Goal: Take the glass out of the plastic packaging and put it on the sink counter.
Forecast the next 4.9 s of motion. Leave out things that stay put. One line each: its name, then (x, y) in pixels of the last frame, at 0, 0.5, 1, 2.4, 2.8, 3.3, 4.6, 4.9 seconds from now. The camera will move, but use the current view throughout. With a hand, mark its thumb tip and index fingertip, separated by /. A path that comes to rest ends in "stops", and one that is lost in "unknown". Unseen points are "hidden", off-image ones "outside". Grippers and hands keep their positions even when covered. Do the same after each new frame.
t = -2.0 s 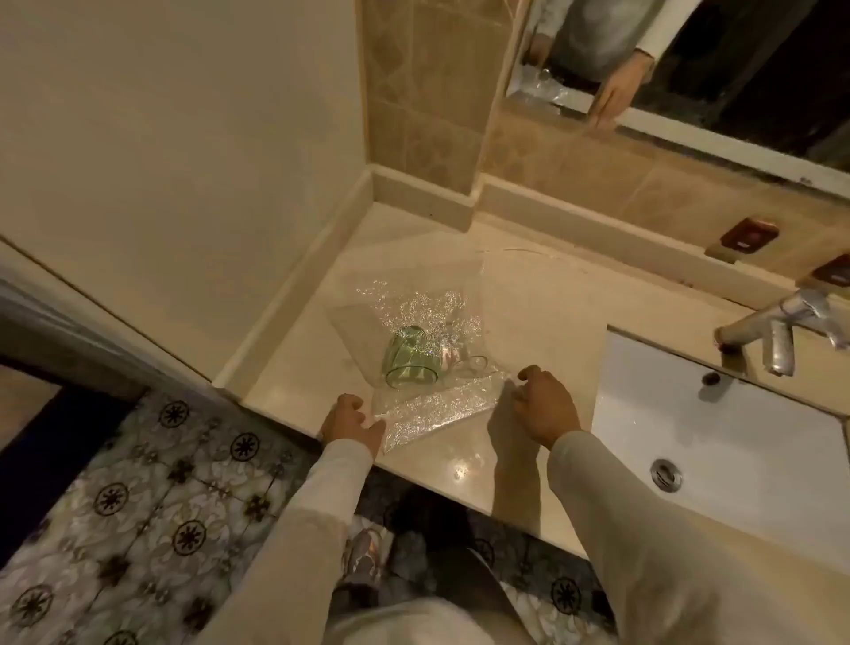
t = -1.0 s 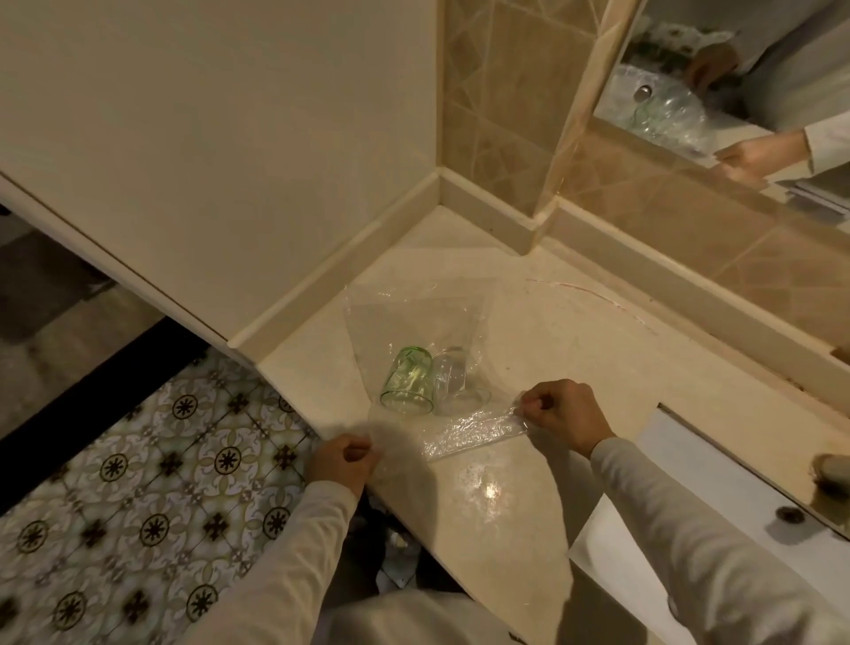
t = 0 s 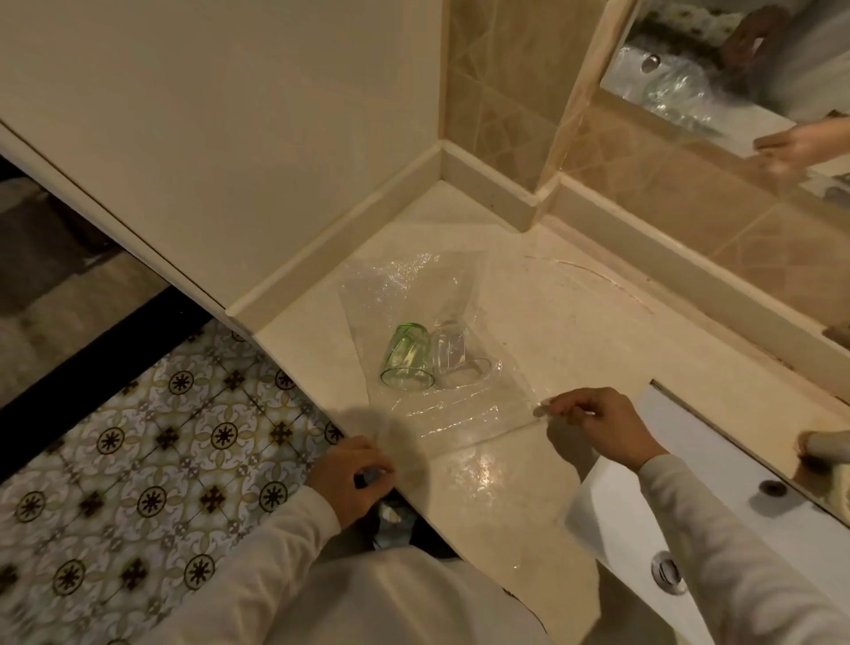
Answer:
clear plastic bag: (432, 352) (438, 359) (437, 360) (437, 348) (442, 362) (423, 346) (440, 336) (438, 338)
green drinking glass: (408, 356) (408, 356) (408, 356) (416, 357) (423, 370) (413, 371) (425, 373) (429, 374)
left hand: (395, 478)/(396, 474) (419, 473)/(417, 428) (422, 468)/(413, 430) (429, 368)/(420, 346) (407, 335)/(397, 315) (363, 305)/(363, 293) (441, 332)/(436, 324) (441, 326)/(435, 332)
right hand: (572, 416)/(552, 418) (528, 414)/(516, 416) (521, 404)/(535, 441) (550, 337)/(515, 360) (553, 357)/(556, 376) (533, 349)/(558, 347) (560, 401)/(553, 397) (559, 405)/(551, 400)

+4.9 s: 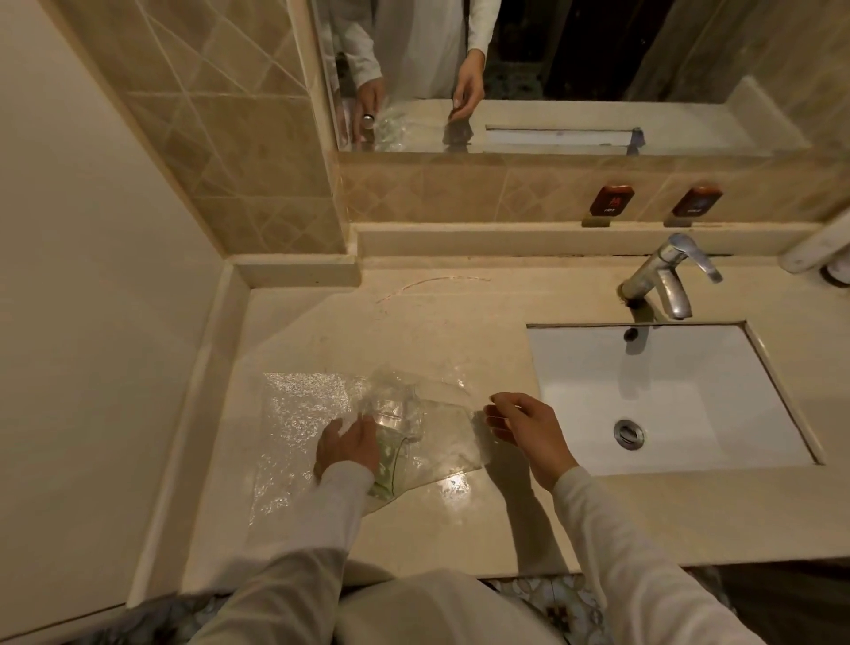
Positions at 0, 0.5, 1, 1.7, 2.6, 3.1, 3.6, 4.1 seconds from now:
clear plastic bag: (368, 426) (362, 424) (363, 425) (361, 427) (359, 426) (355, 437) (376, 429) (376, 429)
clear drinking glass: (394, 410) (404, 411) (418, 418) (440, 427) (467, 428) (508, 367) (520, 318) (515, 299)
left hand: (363, 415)/(359, 421) (376, 411)/(374, 424) (401, 403)/(385, 402) (416, 404)/(416, 422) (462, 407)/(434, 403) (452, 369)/(448, 382) (480, 288)/(487, 295) (483, 281)/(484, 292)
right hand: (499, 399)/(490, 400) (514, 403)/(506, 403) (520, 395)/(510, 396) (519, 398)/(511, 400) (480, 454)/(482, 403) (503, 377)/(514, 327) (501, 336)/(536, 290) (499, 316)/(526, 278)

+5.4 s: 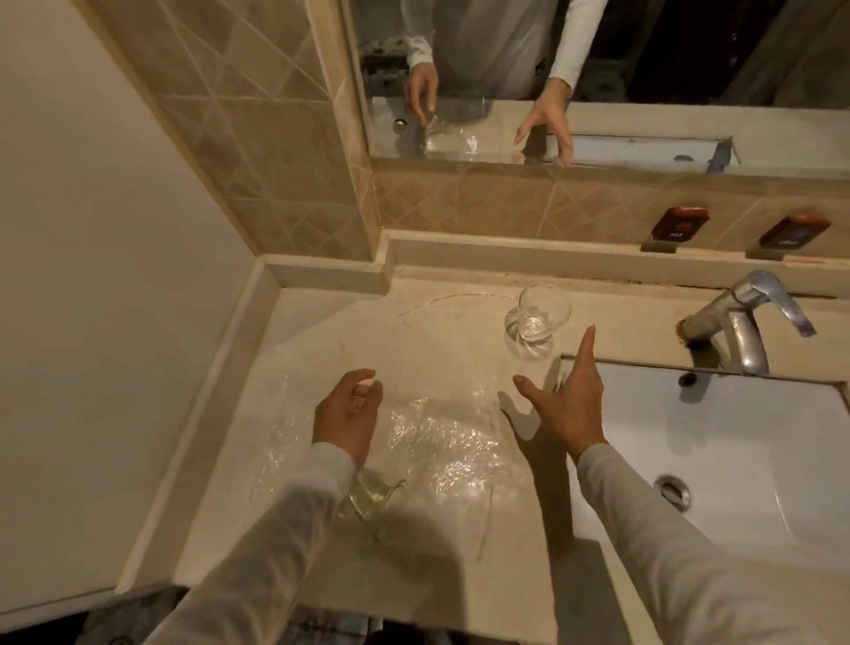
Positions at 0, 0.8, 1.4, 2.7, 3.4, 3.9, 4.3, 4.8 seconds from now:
clear plastic bag: (385, 452) (359, 467) (364, 468) (366, 461) (363, 468) (369, 467) (377, 460) (377, 460)
green drinking glass: (373, 496) (363, 504) (390, 484) (427, 470) (455, 472) (481, 458) (504, 439) (469, 388)
left hand: (378, 384)/(379, 377) (336, 498)/(344, 485) (372, 526)/(361, 480) (395, 513)/(386, 461) (428, 522)/(410, 460) (429, 520)/(419, 459) (458, 446)/(464, 438) (443, 382)/(448, 371)
right hand: (514, 380)/(590, 330) (476, 506)/(512, 463) (495, 486)/(515, 451) (527, 462)/(526, 446) (483, 464)/(484, 447) (497, 454)/(491, 455) (528, 427)/(519, 422) (464, 415)/(462, 402)

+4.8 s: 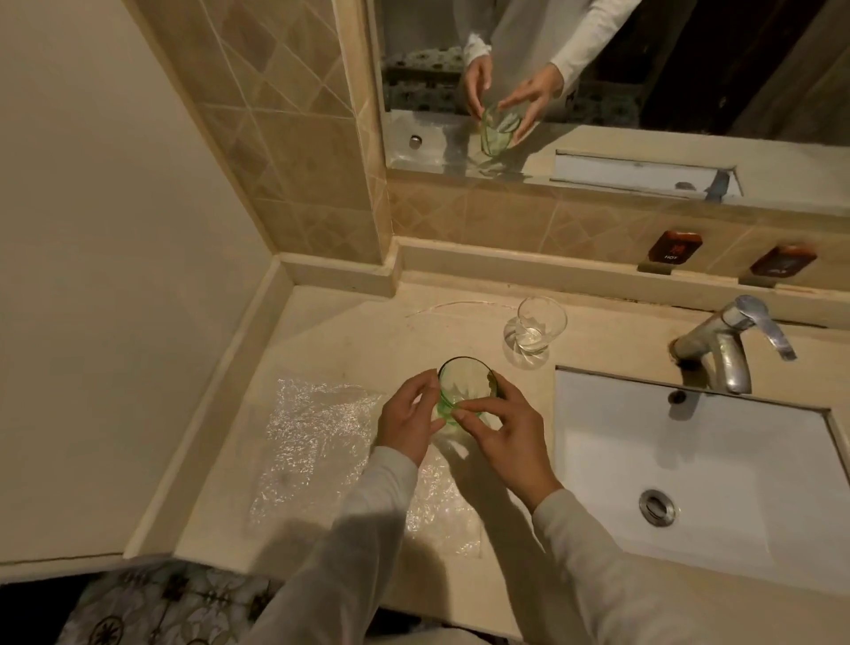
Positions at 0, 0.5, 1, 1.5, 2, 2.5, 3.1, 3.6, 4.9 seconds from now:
clear plastic bag: (352, 459) (352, 459) (352, 459) (352, 459) (352, 459) (377, 463) (437, 398) (425, 378) (317, 423)
green drinking glass: (464, 390) (461, 339) (476, 311) stops
left hand: (440, 382)/(445, 372) (426, 328)/(438, 319) (451, 300)/(460, 293) (453, 299)/(461, 294) (445, 377)/(433, 360) (437, 421)/(428, 391) (398, 344)/(380, 361) (346, 348)/(347, 361) (306, 457)/(286, 406)
right hand: (457, 415)/(456, 402) (441, 356)/(479, 309) (468, 325)/(493, 279) (470, 319)/(491, 273) (479, 344)/(503, 309) (478, 429)/(467, 421) (555, 353)/(544, 347) (499, 387)/(497, 391) (364, 406)/(365, 419)

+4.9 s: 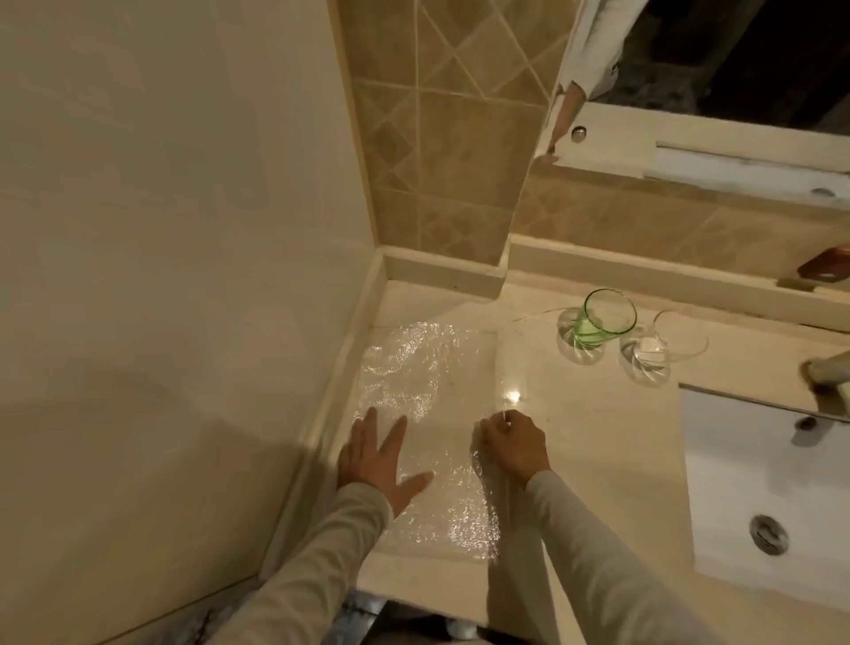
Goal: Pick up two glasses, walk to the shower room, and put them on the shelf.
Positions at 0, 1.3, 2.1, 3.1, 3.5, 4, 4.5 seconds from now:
clear plastic bag: (428, 432) (431, 409) (431, 409) (431, 409) (431, 409) (431, 409) hidden
green drinking glass: (603, 319) (603, 319) (613, 299) (650, 289) (683, 375) outside hidden
clear drinking glass: (671, 339) (672, 339) (676, 325) (769, 340) outside outside hidden
left hand: (429, 473)/(399, 415) (609, 354)/(563, 305) (651, 319)/(614, 284) (701, 289)/(657, 261) (728, 394)/(700, 343) outside unknown
right hand: (487, 420)/(485, 433) (649, 363)/(692, 343) (656, 342)/(694, 314) (781, 349)/(795, 315) outside outside unknown

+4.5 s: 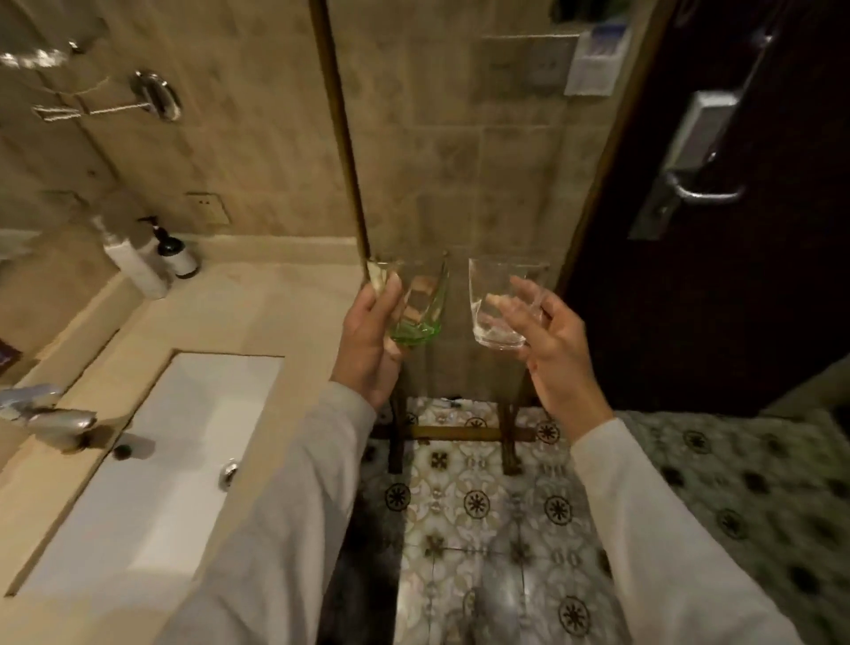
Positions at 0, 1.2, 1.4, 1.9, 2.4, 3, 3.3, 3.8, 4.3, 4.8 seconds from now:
green drinking glass: (410, 301) (787, 227) (843, 244) outside outside outside outside outside outside outside
clear drinking glass: (505, 303) outside outside outside outside outside outside outside outside outside
left hand: (401, 279)/(409, 276) (799, 206)/(801, 226) outside outside outside outside outside outside outside outside
right hand: (501, 299)/(510, 280) outside outside outside outside outside outside outside outside outside

